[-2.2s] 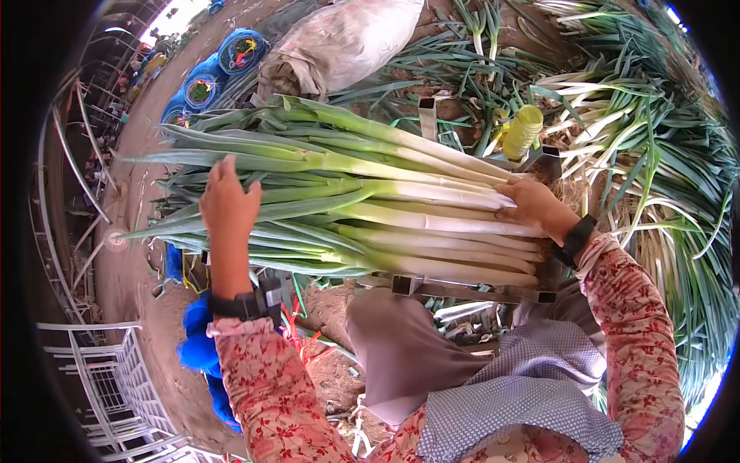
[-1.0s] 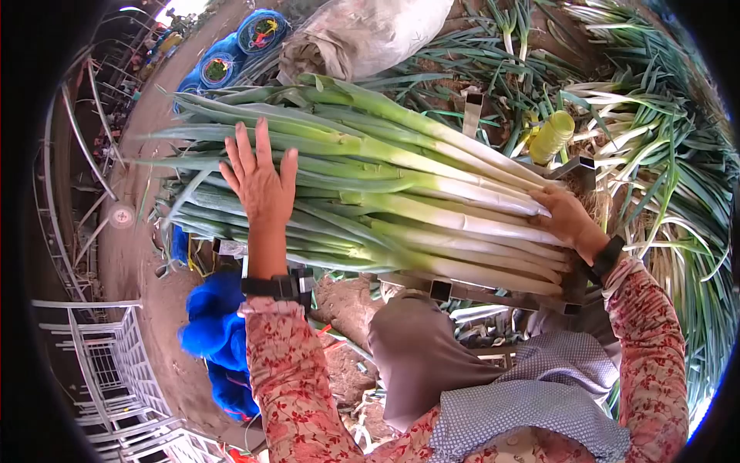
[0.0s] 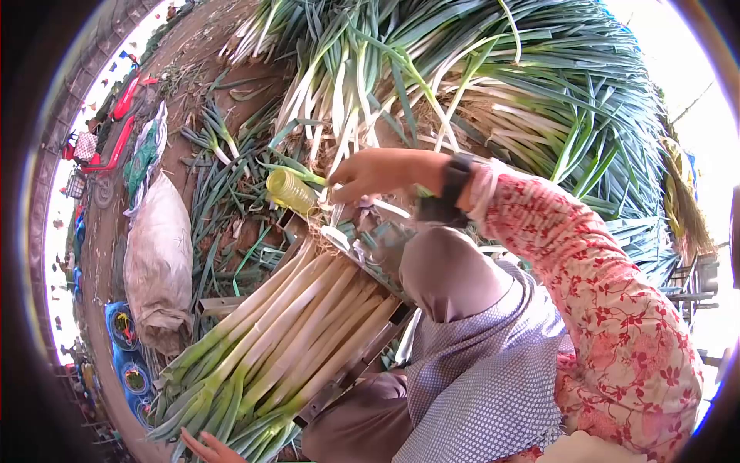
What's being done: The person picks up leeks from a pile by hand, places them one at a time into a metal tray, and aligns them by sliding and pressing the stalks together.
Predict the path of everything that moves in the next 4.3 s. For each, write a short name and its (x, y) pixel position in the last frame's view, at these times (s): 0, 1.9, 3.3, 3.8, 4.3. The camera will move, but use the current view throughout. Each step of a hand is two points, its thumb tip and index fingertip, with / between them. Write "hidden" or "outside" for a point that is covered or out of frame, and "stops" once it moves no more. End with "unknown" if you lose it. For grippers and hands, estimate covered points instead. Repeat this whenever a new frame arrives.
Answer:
leek with short leaves: hidden (320, 167) (232, 319) stops
left hand: (202, 433)/(178, 427) (288, 368)/(270, 367) (213, 363)/(200, 358) (201, 370)/(187, 362) (196, 390)/(184, 387)
right hand: (334, 201)/(330, 188) (339, 180)/(343, 185) (261, 319)/(251, 315) (272, 291)/(267, 288) (298, 276)/(292, 278)

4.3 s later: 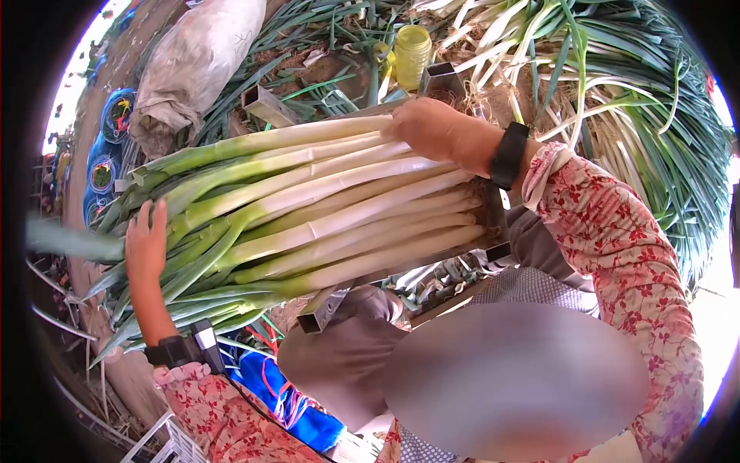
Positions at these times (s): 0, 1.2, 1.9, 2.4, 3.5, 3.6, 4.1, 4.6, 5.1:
long slender leek: hidden hidden hidden (570, 60) (507, 188) (458, 223) (233, 286) (263, 287) (264, 279)
left hand: (166, 211)/(150, 201) (166, 220)/(147, 220) unknown
right hand: (407, 138)/(397, 135) (503, 92)/(501, 89) unknown

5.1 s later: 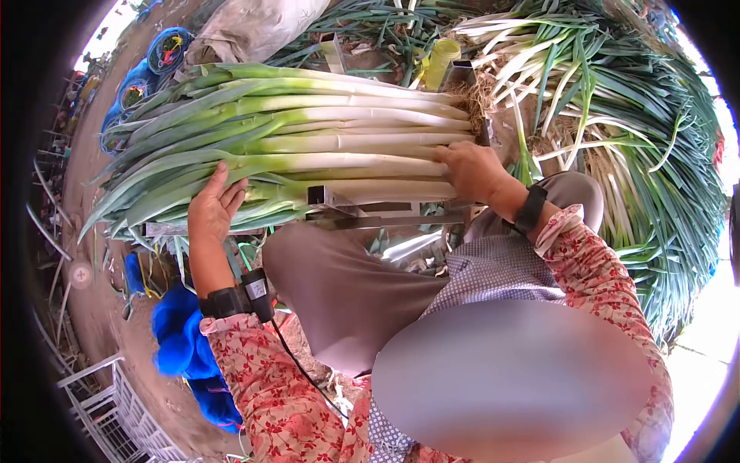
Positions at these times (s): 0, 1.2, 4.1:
long slender leek: (291, 162) (295, 136) hidden
left hand: (221, 165)/(226, 167) (242, 144)/(241, 156) unknown
right hand: (446, 173)/(439, 158) (444, 127)/(441, 127) unknown

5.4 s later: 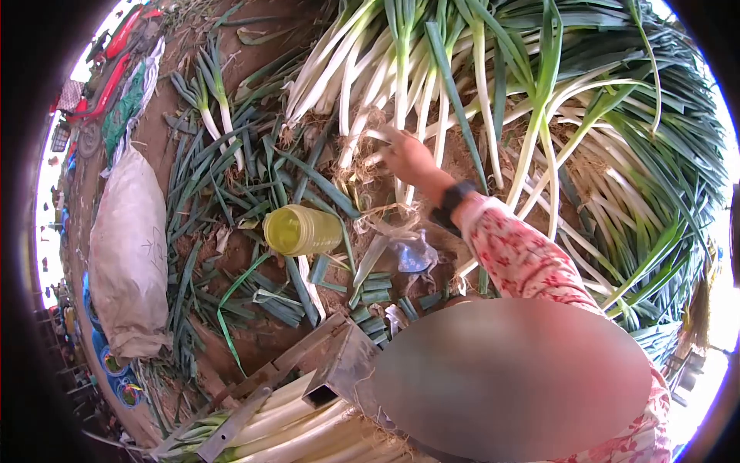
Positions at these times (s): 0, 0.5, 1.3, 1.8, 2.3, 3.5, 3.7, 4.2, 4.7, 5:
thick leek with broad leaves: (379, 79) (399, 86) (643, 273) hidden hidden hidden hidden (222, 459) (235, 454) (241, 455)

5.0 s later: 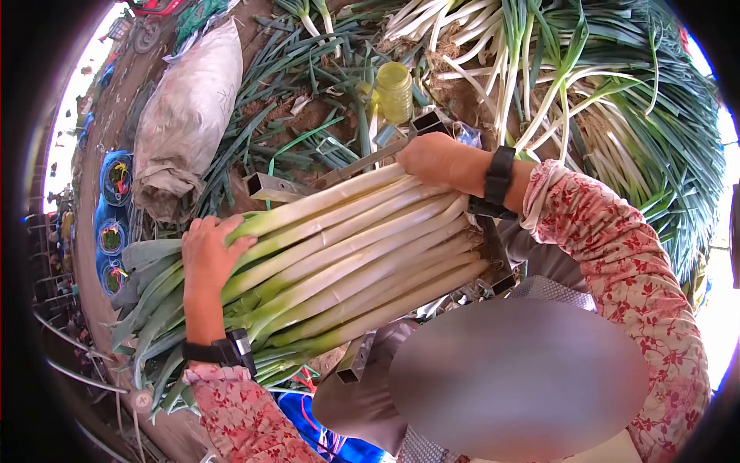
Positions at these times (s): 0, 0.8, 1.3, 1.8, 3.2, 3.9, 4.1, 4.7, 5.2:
thick leek with broad leaves: (289, 212) (300, 229) (304, 233) (294, 219) (288, 212) (280, 212) (277, 211) (261, 218) (244, 227)
left hand: (249, 242)/(235, 220) (252, 252)/(239, 229) (252, 256)/(242, 234) (247, 246)/(233, 227) (249, 246)/(236, 227) (250, 239)/(234, 225) (246, 235)/(231, 222) (235, 230)/(220, 225) (154, 283)/(149, 278)
right hand: (417, 168)/(417, 169) (429, 178)/(426, 174) (419, 162)/(405, 155) (424, 170)/(415, 160) (395, 168)/(389, 164) (390, 174)/(390, 168) stops

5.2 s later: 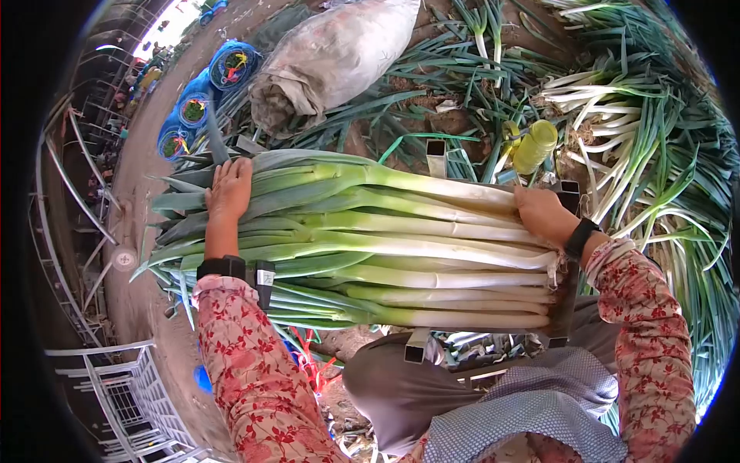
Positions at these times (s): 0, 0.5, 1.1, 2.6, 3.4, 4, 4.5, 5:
long slender leek: (347, 242) (347, 242) (396, 223) (408, 189) (402, 191) (404, 189) (374, 184) (366, 189)
thick leek with broad leaves: (370, 175) (384, 166) (378, 163) stops
left hand: (248, 164)/(241, 158) (273, 164)/(258, 143) (324, 236)/(323, 208) (373, 190)/(370, 175) (363, 202)/(375, 180) (319, 187)/(322, 172) (311, 201)/(300, 161) (262, 171)/(246, 159)
right hand: (524, 207)/(523, 203) (525, 211)/(524, 202) (532, 271)/(523, 249) (544, 224)/(522, 212) (535, 217)/(533, 215) (530, 211)/(528, 212) (533, 210)/(529, 209) (535, 216)/(531, 212)

